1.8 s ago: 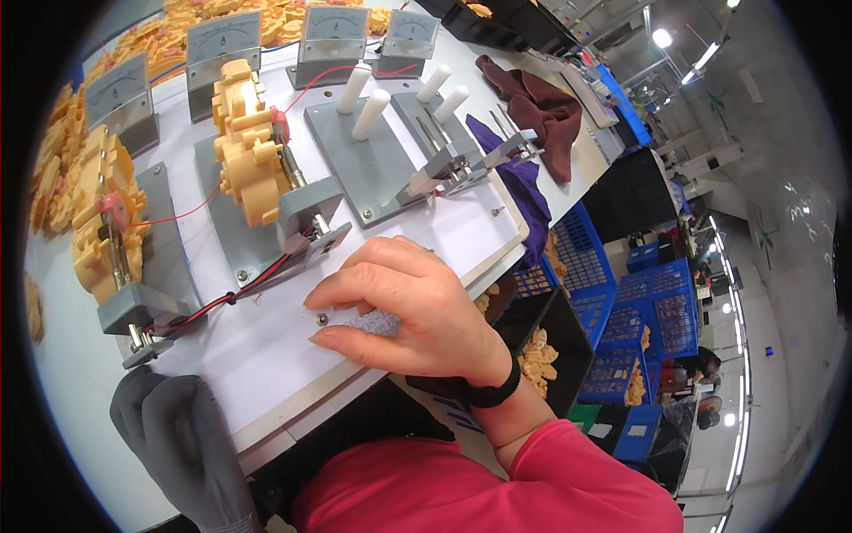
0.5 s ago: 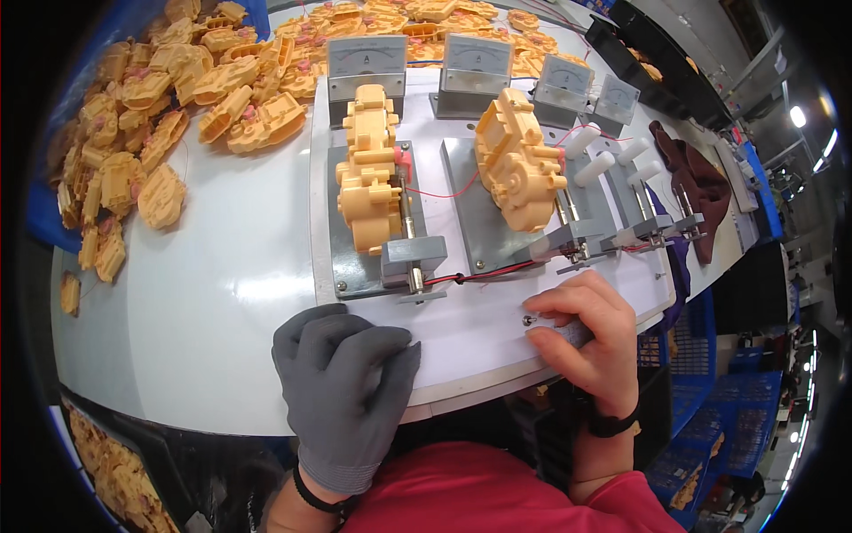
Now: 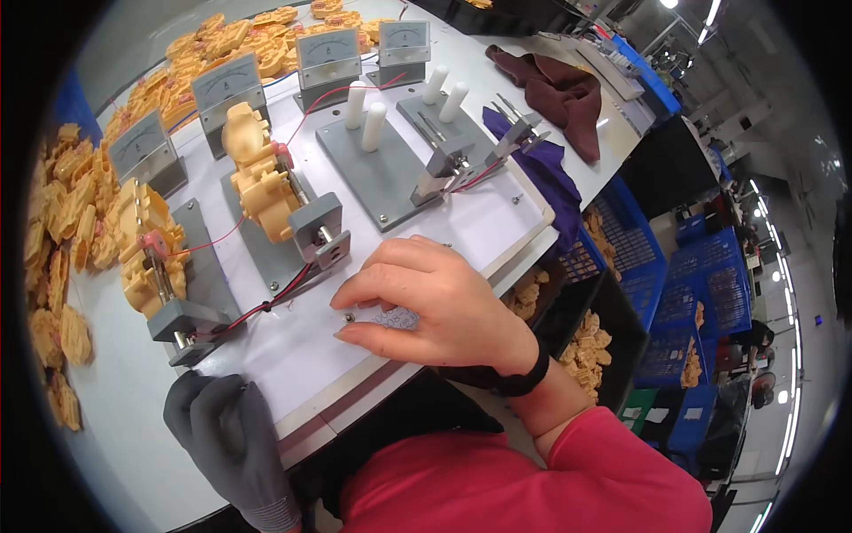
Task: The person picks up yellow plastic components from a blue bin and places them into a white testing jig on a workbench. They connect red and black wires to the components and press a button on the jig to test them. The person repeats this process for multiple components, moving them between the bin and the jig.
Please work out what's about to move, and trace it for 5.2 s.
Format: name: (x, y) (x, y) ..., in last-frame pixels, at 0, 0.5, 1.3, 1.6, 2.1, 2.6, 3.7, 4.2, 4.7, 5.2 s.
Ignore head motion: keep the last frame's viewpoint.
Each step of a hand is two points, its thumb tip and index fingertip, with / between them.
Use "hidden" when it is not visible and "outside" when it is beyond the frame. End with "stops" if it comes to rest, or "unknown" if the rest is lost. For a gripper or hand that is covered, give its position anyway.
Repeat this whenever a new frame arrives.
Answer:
yellow plastic gearbox with red wire: (76, 336) (76, 336) (76, 336) (76, 336) (76, 336) (76, 336) (76, 336) (76, 336) (74, 343) (104, 418)
gray sliding contact block: (185, 326) (185, 326) (198, 301) (214, 306) (190, 339) stops
gray sliding contact block: (318, 228) (318, 228) (318, 228) (318, 228) (318, 228) (318, 228) (300, 233) (322, 218) (325, 225) (319, 244)
left hand: (243, 401)/(229, 390) (256, 393)/(242, 384) (220, 173)/(205, 165) (185, 88)/(150, 87) unknown
right hand: (351, 334)/(355, 309) (357, 320)/(353, 299) (226, 315)/(200, 257) (236, 294)/(213, 248) (232, 324)/(201, 251) (347, 243)/(366, 175) (321, 309)/(321, 248) (338, 285)/(339, 230) (356, 277)/(357, 222) (322, 323)/(311, 280)

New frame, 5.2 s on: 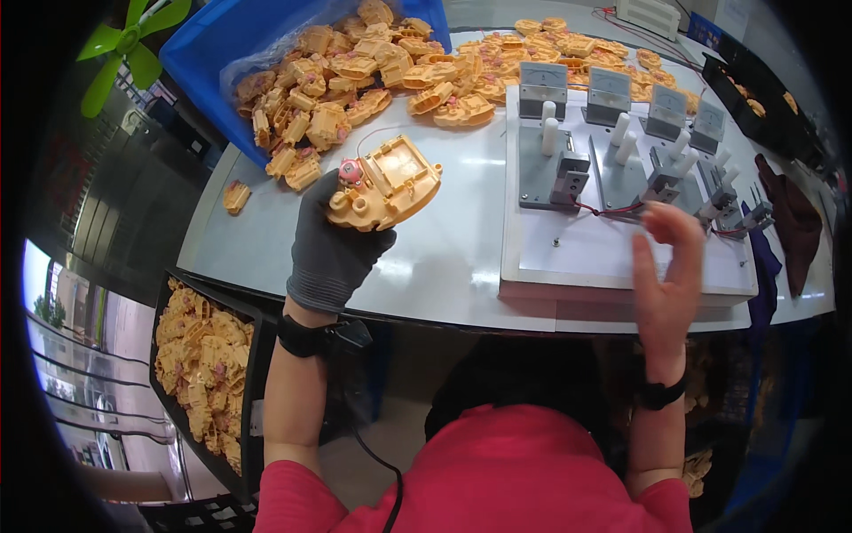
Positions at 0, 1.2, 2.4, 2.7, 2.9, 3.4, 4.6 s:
yellow plastic gearbox with red wire: (386, 184) (401, 167) (515, 96) (552, 115) (553, 130) (548, 124) (548, 124)
left hand: (381, 222)/(349, 171) (369, 174)/(429, 168) (519, 78)/(482, 66) (563, 109)/(534, 75) (560, 120)/(543, 94) (465, 126)/(450, 90) (373, 150)/(377, 132)
right hand: (632, 236)/(650, 203) (560, 217)/(574, 168) (554, 230)/(564, 193) (556, 233)/(565, 193) (555, 233)/(565, 193) (566, 232)/(576, 215) unknown

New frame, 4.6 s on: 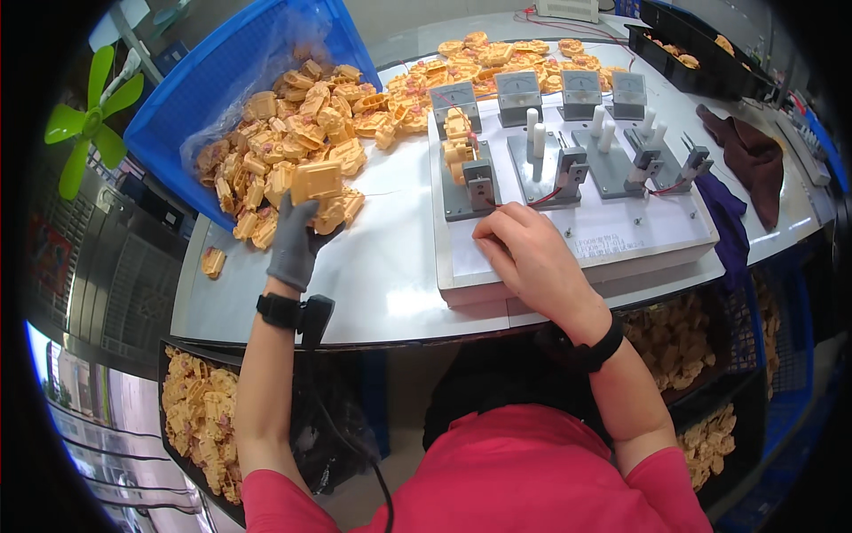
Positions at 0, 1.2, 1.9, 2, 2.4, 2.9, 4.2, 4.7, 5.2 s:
yellow plastic gearbox with red wire: (317, 184) (355, 230) (388, 201) (395, 197) (412, 185) (414, 171) (538, 136) stops
left hand: (317, 201)/(318, 184) (333, 259)/(341, 220) (394, 235)/(368, 190) (400, 230)/(378, 184) (417, 220)/(396, 172) (425, 207)/(397, 159) (519, 149)/(579, 126) (438, 172)/(450, 105) (388, 243)/(389, 201)

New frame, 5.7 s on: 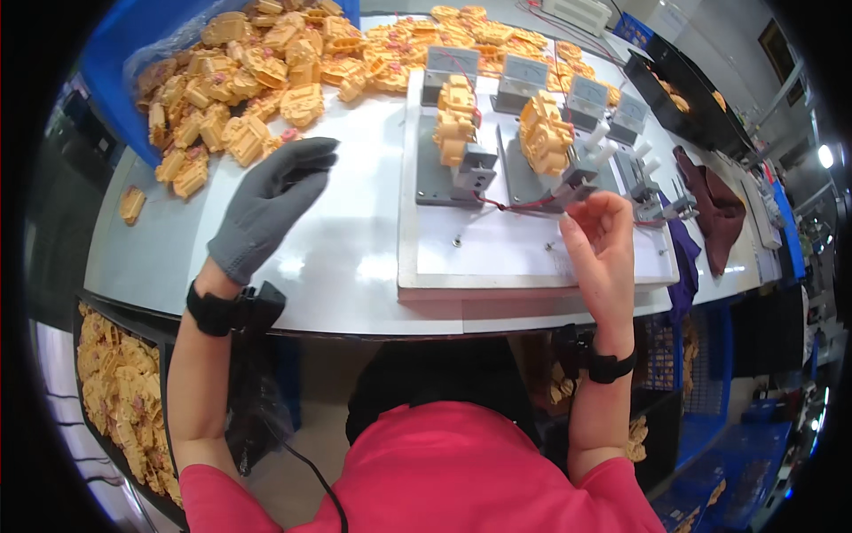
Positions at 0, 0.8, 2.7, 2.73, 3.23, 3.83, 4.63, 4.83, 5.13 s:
yellow plastic gearbox with red wire: (280, 143) (307, 176) (342, 137) (341, 137) (433, 115) (562, 46) (606, 133) (612, 145) (591, 172)
gray sliding contact block: (647, 208) (647, 208) (636, 197) (636, 196) (641, 196) (642, 194) (642, 193) (643, 194) (633, 192)
left hand: (321, 183)/(328, 149) (304, 205)/(296, 153) (254, 149)/(346, 133) (257, 146)/(349, 133) (370, 127)/(425, 113) (531, 53)/(571, 33) (587, 118)/(612, 131) (584, 116)/(628, 141) (584, 155)/(611, 154)
right hand: (569, 219)/(582, 210) (552, 243)/(558, 237) (636, 206)/(641, 189) (636, 206)/(641, 188) (633, 208)/(640, 188) (630, 205)/(630, 205) stops

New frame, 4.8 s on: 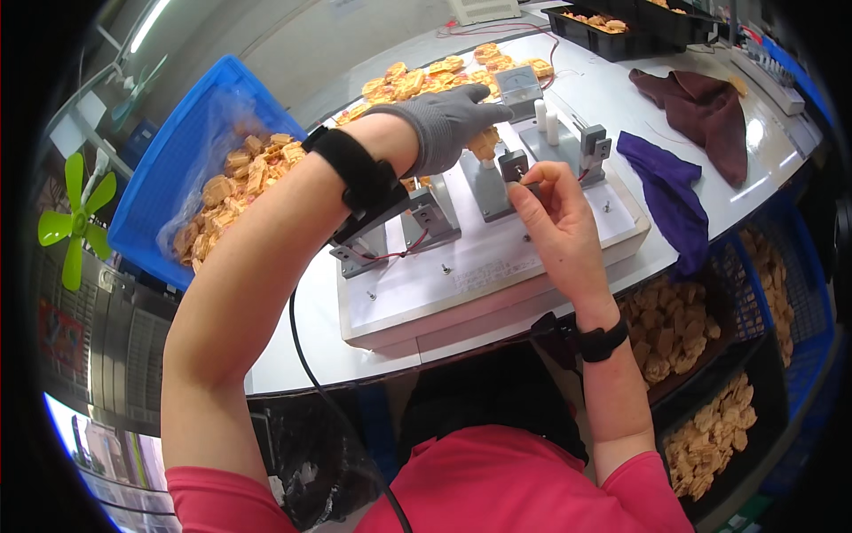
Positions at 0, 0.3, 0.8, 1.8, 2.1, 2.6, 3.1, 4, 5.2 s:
yellow plastic gearbox with red wire: (483, 140) (489, 175) (487, 144) stops
left hand: (438, 137)/(507, 121) (467, 166)/(512, 141) (319, 297)/(326, 243) (312, 344)/(308, 329) stops
right hand: (513, 191)/(522, 187) (510, 193)/(521, 188) (514, 189)/(531, 156) (534, 226)/(538, 219) (530, 229)/(531, 221) (525, 242)/(518, 212) (520, 248)/(516, 238) (550, 232)/(556, 226) (550, 224)/(557, 221)

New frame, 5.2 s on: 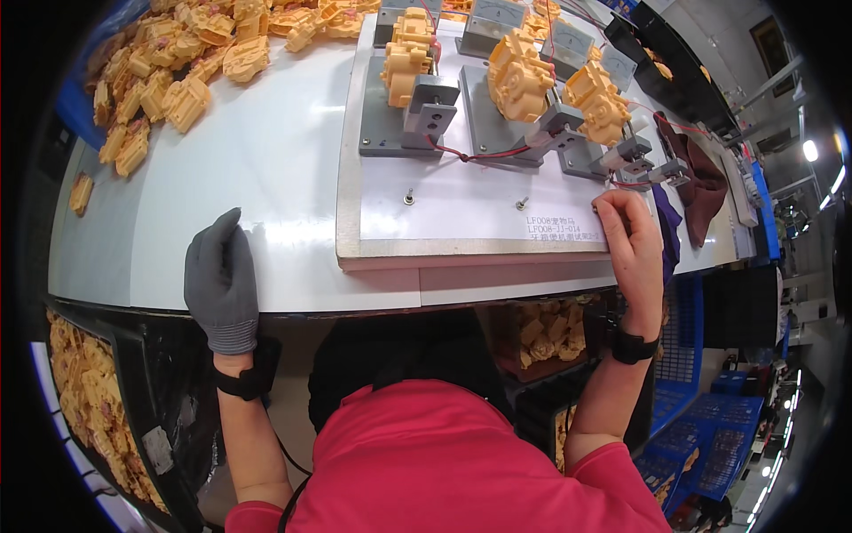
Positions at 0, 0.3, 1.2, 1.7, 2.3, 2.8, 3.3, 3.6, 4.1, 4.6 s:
left hand: (232, 237)/(234, 213) (231, 237)/(233, 213) (232, 236)/(232, 213) (222, 232)/(152, 211) (227, 226)/(171, 196) (231, 220)/(173, 187) (213, 205)/(171, 177) (252, 223)/(198, 186) (294, 245)/(259, 188) (378, 264)/(382, 195)
right hand: (603, 206)/(604, 205) (603, 206)/(603, 205) (595, 208)/(601, 207) (594, 211)/(601, 207) (594, 215)/(600, 212) (585, 197)/(587, 196) (546, 219)/(563, 199) (285, 275)/(278, 245) (198, 343)/(192, 318) (58, 269)/(68, 250)

